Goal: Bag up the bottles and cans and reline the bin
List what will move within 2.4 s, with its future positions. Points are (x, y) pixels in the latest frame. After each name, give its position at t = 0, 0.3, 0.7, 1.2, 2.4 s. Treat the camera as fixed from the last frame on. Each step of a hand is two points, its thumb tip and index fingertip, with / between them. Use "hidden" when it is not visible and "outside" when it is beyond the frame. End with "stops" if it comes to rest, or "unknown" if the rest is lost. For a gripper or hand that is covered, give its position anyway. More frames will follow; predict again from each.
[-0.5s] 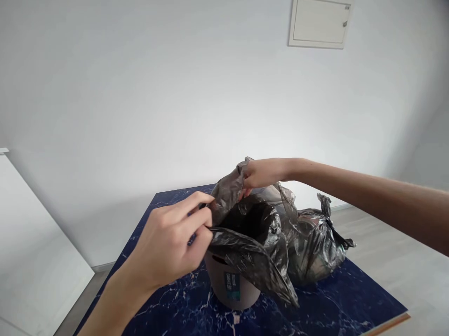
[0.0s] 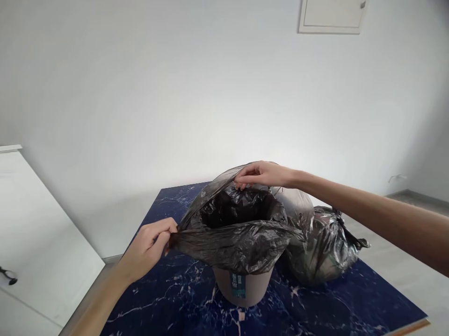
open black plastic bin liner: (239, 221) (239, 221) (240, 217) (240, 229) (241, 245)
left hand: (171, 227)/(171, 243) (165, 201)/(169, 190) (200, 184)/(200, 198) (193, 209)/(196, 207) (181, 253)/(192, 255)
right hand: (236, 181)/(236, 187) (241, 182)/(236, 183) (242, 163)/(236, 167) (266, 184)/(263, 187) (289, 270)/(278, 246)

